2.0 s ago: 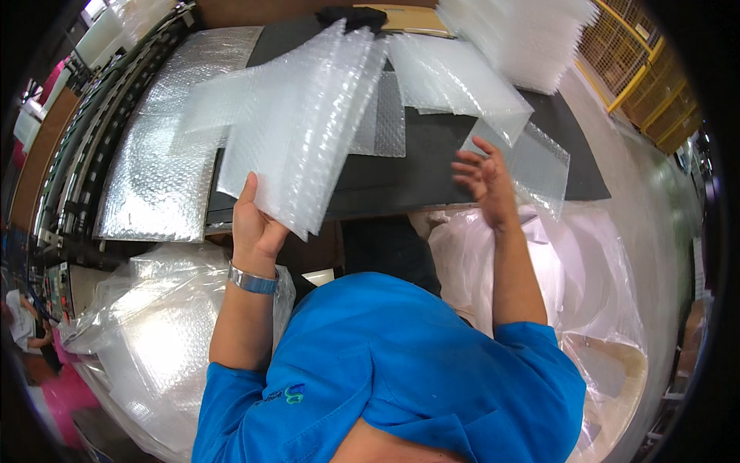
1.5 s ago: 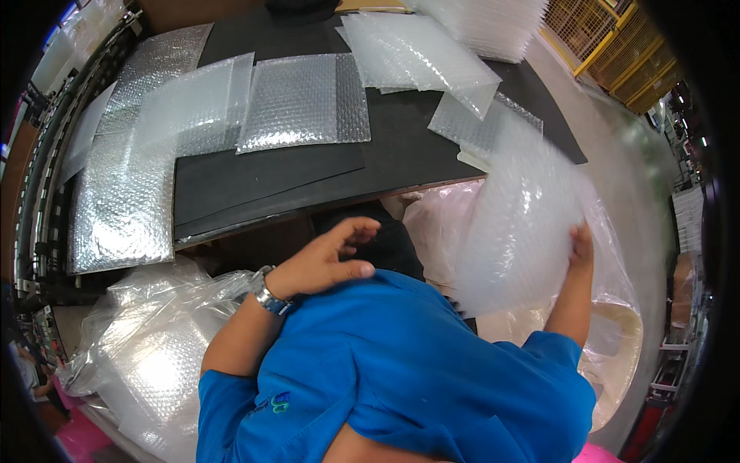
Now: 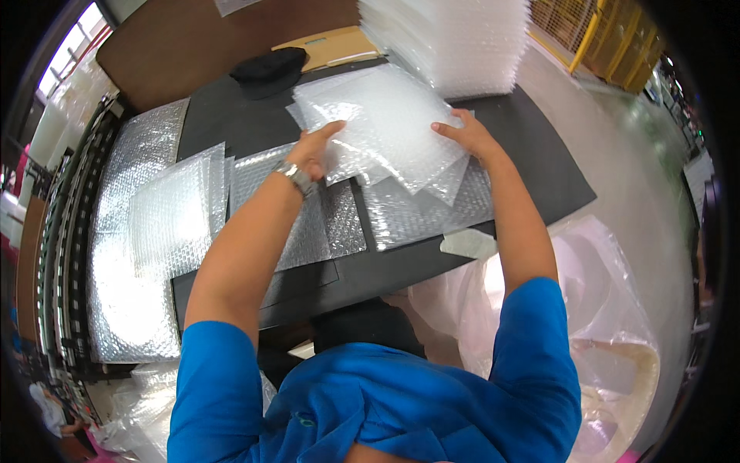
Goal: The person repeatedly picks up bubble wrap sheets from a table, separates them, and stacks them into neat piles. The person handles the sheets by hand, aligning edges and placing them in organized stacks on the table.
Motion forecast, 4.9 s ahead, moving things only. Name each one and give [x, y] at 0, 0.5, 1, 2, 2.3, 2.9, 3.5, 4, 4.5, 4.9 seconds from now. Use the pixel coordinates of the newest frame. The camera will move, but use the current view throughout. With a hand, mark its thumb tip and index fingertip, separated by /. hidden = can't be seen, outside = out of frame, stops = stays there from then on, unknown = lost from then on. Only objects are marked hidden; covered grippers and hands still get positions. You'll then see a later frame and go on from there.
loose pile of bubble wrap sheets: [384, 125] [535, 273] [522, 301] hidden hidden hidden hidden hidden hidden hidden
clear bubble wrap sheets: [422, 211] [422, 211] [422, 211] [306, 204] [348, 220] hidden hidden hidden hidden hidden
stack of bubble wrap sheets: [272, 208] [272, 208] [272, 208] [199, 234] [217, 221] [242, 225] [257, 237] [265, 250] [272, 229] [250, 166]
left hand: [344, 120]/[338, 130] [506, 285]/[500, 267] [379, 283]/[374, 236] [185, 239]/[166, 226] [196, 251]/[176, 232] [232, 241]/[208, 207] [208, 162]/[186, 141] [194, 179]/[204, 186] [201, 256]/[187, 226] [153, 313]/[160, 230]
right hand: [434, 128]/[455, 115] [598, 293]/[610, 255] [572, 254]/[583, 238] [315, 294]/[295, 246] [383, 287]/[344, 269] [518, 337]/[523, 314] [312, 322]/[294, 291] [321, 302]/[311, 280] [325, 252]/[359, 197] [315, 192]/[331, 136]

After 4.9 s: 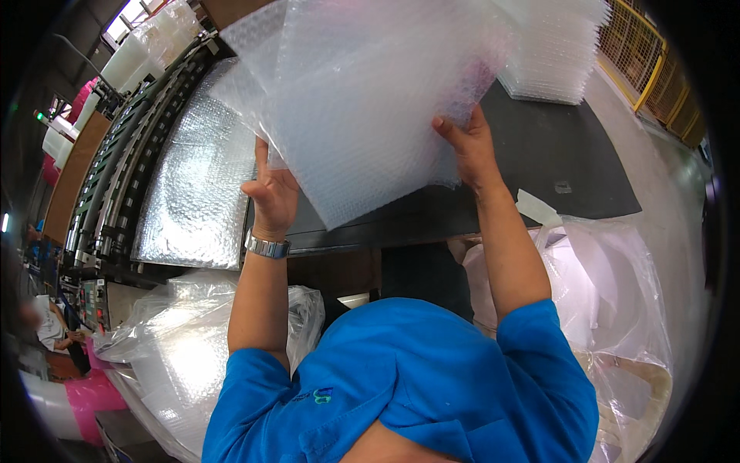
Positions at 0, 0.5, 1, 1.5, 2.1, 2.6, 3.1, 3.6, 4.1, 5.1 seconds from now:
stack of bubble wrap sheets: [370, 98] [364, 107] [350, 128] [358, 125] [369, 110] [355, 115] [353, 117] [359, 114] [363, 112] [349, 114]
left hand: [252, 184]/[272, 127] [319, 186]/[287, 144] [320, 178]/[285, 149] [343, 184]/[317, 164] [347, 182]/[327, 162] [350, 183]/[328, 161] [348, 184]/[327, 160] [350, 182]/[326, 159] [350, 181]/[328, 160] [340, 181]/[314, 167]
right hand: [431, 124]/[445, 91] [431, 136]/[444, 96] [416, 136]/[434, 89] [411, 153]/[417, 129] [457, 16]/outside [350, 52]/[356, 46] [336, 55]/[347, 53] [284, 69]/[291, 58] outside [422, 51]/[420, 44]

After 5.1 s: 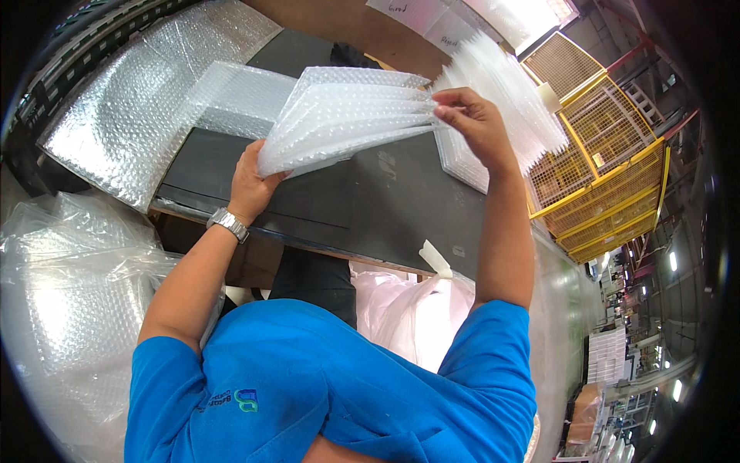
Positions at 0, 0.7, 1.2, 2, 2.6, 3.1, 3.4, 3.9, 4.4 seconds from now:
right hand: [438, 110]/[436, 103] [419, 79]/[416, 80] [427, 81]/[421, 80] [426, 84]/[426, 85] [432, 75]/[430, 68] [424, 81]/[426, 79] [430, 66]/[432, 68] [439, 85]/[438, 86] [432, 57]/[430, 65]

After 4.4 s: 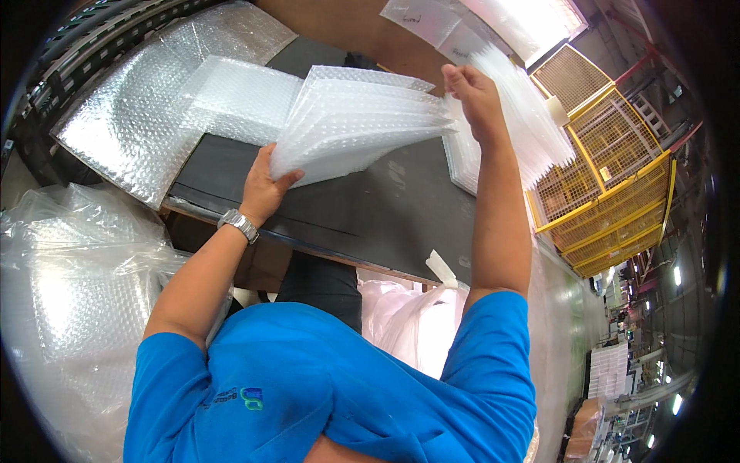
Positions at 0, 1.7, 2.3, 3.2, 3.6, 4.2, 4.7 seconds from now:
stack of bubble wrap sheets: [356, 120] [248, 89] [280, 93] [426, 360] [434, 345] hidden hidden
left hand: [301, 172]/[279, 146] [215, 121]/[239, 122] [246, 127]/[265, 129] [315, 229]/[315, 210] [300, 227]/[299, 206] [240, 147]/[239, 137] [192, 79]/[184, 63]
right hand: [444, 70]/[442, 78] [358, 203]/[357, 200] [367, 201]/[362, 194] [435, 396]/[430, 398] [442, 368]/[440, 373] [428, 191]/[423, 184] [357, 128]/[348, 136]

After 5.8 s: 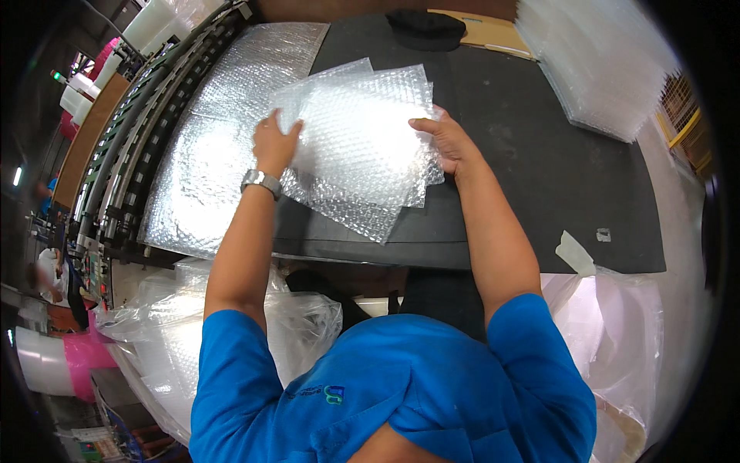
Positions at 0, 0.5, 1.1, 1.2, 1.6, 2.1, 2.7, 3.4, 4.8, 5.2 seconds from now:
stack of bubble wrap sheets: [353, 145] [369, 143] [329, 148] [360, 180] [401, 226] [420, 212] [439, 230] [376, 269] [351, 201] [353, 194]
left hand: [302, 126]/[281, 115] [310, 123]/[288, 130] [286, 157]/[276, 133] [304, 159]/[297, 143] [318, 161]/[288, 118] [338, 185]/[294, 135] [344, 197]/[246, 131] [384, 203]/[331, 154] [384, 215]/[356, 177] [382, 215]/[356, 179]
right hand: [410, 122]/[412, 112] [409, 127]/[423, 93] [460, 139]/[487, 68] [460, 150]/[477, 89] [473, 166]/[483, 107] [466, 176]/[473, 124] [483, 121]/[448, 22] [481, 142]/[463, 41] [461, 33]/[467, 35] [451, 11]/[457, 15]

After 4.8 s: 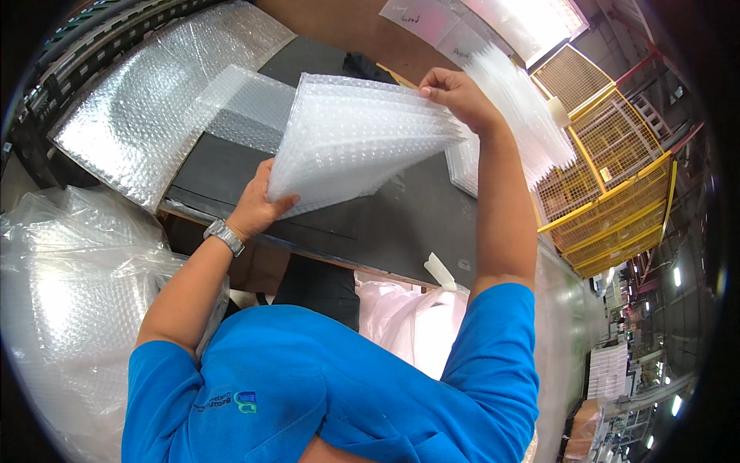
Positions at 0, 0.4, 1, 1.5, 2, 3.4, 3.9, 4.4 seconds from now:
stack of bubble wrap sheets: [358, 139] [357, 137] [356, 138] [355, 137] [354, 138] [268, 95] [237, 83] [291, 108]
right hand: [421, 90]/[422, 93] [427, 75]/[427, 79] [469, 75]/[465, 85] [430, 94]/[427, 83] [511, 69]/[505, 71] [436, 150]/[433, 152] [354, 210]/[356, 214] [392, 224]/[373, 192]

